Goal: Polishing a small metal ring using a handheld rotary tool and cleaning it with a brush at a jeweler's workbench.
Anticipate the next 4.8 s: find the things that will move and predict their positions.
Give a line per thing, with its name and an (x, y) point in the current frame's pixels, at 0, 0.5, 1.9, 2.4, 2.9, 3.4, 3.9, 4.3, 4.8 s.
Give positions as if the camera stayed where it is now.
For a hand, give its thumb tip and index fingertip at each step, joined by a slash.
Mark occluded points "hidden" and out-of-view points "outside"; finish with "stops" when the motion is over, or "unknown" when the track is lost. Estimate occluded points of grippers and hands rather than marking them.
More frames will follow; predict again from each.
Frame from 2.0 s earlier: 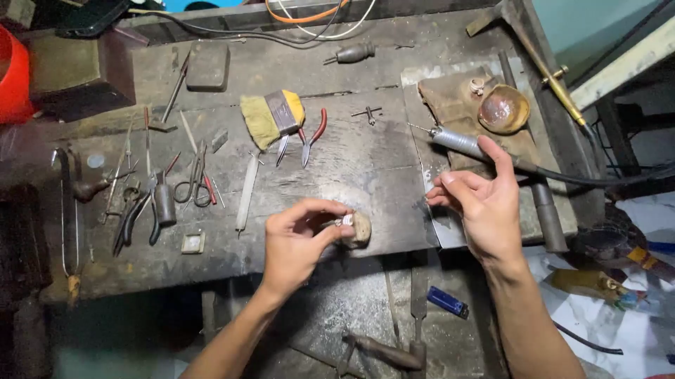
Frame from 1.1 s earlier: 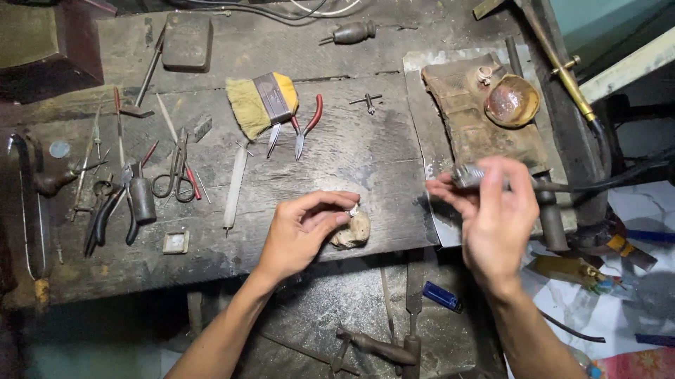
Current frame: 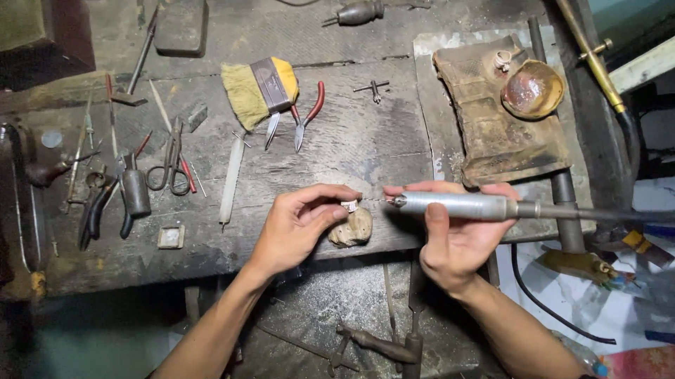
silver rotary tool handpiece: (459, 206) (441, 228) (438, 217) (461, 223) (456, 215) (460, 212) (459, 209) (457, 207) (453, 208)
left hand: (345, 215)/(354, 195) (349, 213)/(356, 198) (351, 216)/(354, 205) (347, 214)/(355, 200) (346, 214)/(351, 200) (344, 212)/(343, 189) (345, 218)/(339, 187) (348, 216)/(341, 189) (349, 213)/(349, 194)
right hand: (431, 204)/(473, 198) (412, 227)/(466, 221) (394, 217)/(451, 208) (426, 219)/(485, 220) (432, 214)/(479, 205) (433, 208)/(488, 200) (433, 204)/(485, 197) stops

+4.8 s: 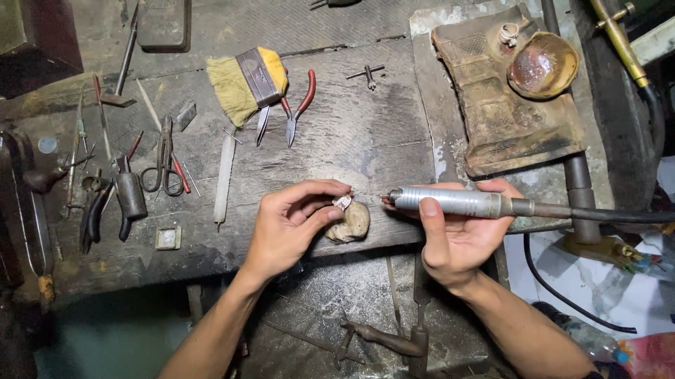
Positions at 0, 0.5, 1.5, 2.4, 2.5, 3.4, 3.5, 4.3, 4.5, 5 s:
silver rotary tool handpiece: (451, 202) (438, 224) (429, 227) (433, 223) (462, 223) (460, 199) (461, 198) (444, 224) stops
left hand: (342, 211)/(342, 190) (343, 208)/(346, 193) (348, 206)/(346, 208) (347, 210)/(347, 206) (346, 208)/(347, 202) (341, 212)/(346, 197) stops
right hand: (428, 198)/(483, 188) (414, 219)/(470, 214) (383, 221)/(405, 210) (371, 221)/(389, 212) (411, 212)/(423, 199) (446, 195)/(469, 174) (446, 196)/(470, 175) (429, 221)/(452, 211) (430, 222)/(454, 212) (424, 218)/(451, 207)

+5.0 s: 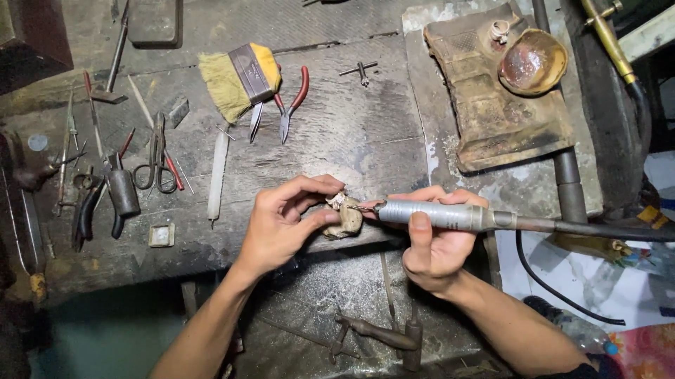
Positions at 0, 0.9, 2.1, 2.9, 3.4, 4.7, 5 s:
left hand: (339, 216)/(336, 190) (332, 204)/(340, 194) stops
right hand: (415, 213)/(442, 202) (402, 217)/(440, 209) (387, 213)/(414, 204) (378, 214)/(401, 200) (371, 217)/(394, 199) (422, 209)/(453, 195) (406, 224)/(443, 217)

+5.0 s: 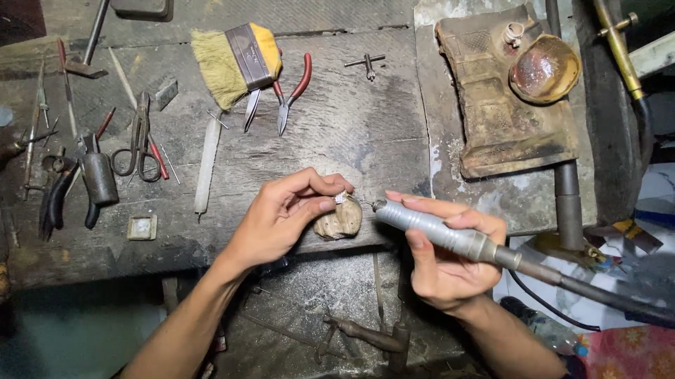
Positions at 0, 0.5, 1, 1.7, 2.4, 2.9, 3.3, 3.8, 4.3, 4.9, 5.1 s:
silver rotary tool handpiece: (435, 231) (426, 232) (422, 235) (421, 233) (445, 231) (434, 236) (429, 233) (432, 227) (420, 236) stops
right hand: (412, 232)/(452, 227) (402, 230)/(443, 229) (381, 235)/(410, 220) (376, 229)/(401, 213) (424, 231)/(472, 232) (410, 233)/(457, 234) (406, 232)/(452, 231) (408, 226)/(454, 225) (386, 240)/(419, 219) (380, 235)/(402, 215) (374, 235)/(400, 218)

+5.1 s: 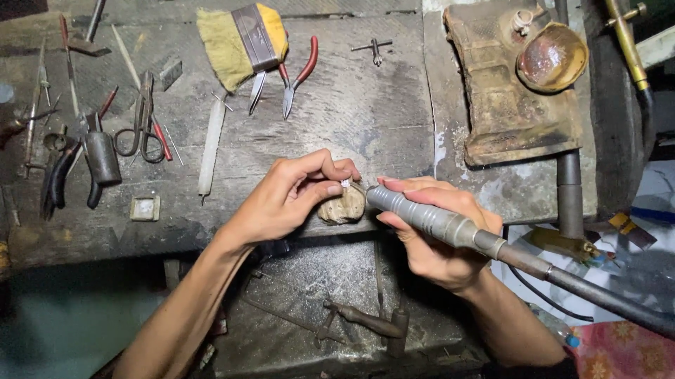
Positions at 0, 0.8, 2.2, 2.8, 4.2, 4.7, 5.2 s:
small silver ring: (346, 182) (345, 183) (348, 182) (347, 181) (333, 167) (341, 162) (346, 178)
silver rotary tool handpiece: (424, 216) (427, 209) (427, 209) (440, 211) (457, 206) stops
left hand: (339, 186)/(335, 189) (338, 187)/(332, 189) (340, 189)/(337, 188) (340, 186)/(339, 186) (323, 162)/(332, 158) (331, 174)/(346, 165) (341, 186)/(352, 168)
right hand: (381, 216)/(408, 198) (384, 210)/(412, 188) (383, 212)/(411, 190) (399, 210)/(434, 191) (422, 205)/(473, 194) (428, 203)/(480, 193) (434, 204)/(481, 197)

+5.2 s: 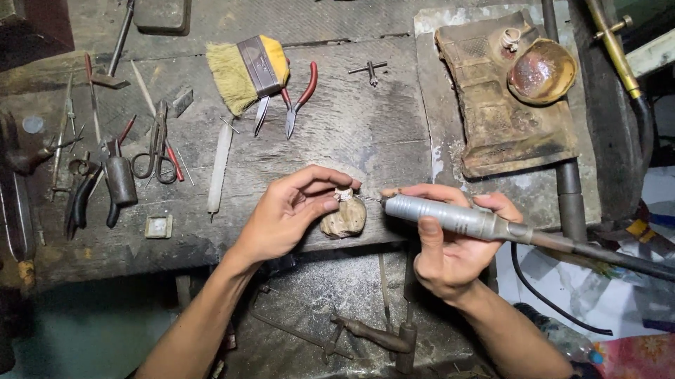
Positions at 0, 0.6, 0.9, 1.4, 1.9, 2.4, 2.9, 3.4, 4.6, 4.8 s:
silver rotary tool handpiece: (443, 216) (443, 204) (444, 193) (435, 219) (430, 219) (426, 217) (424, 212) stops
left hand: (339, 201)/(350, 184) (340, 208)/(344, 195) (340, 204)/(345, 193) (338, 202)/(338, 199) stops
right hand: (425, 218)/(470, 209) (415, 200)/(468, 184) (434, 194)/(463, 180) (418, 216)/(459, 212) (412, 213)/(452, 211) (398, 211)/(454, 207) (388, 207)/(405, 199) (381, 209)/(397, 197) (380, 206)/(393, 196) (384, 205)/(399, 196)

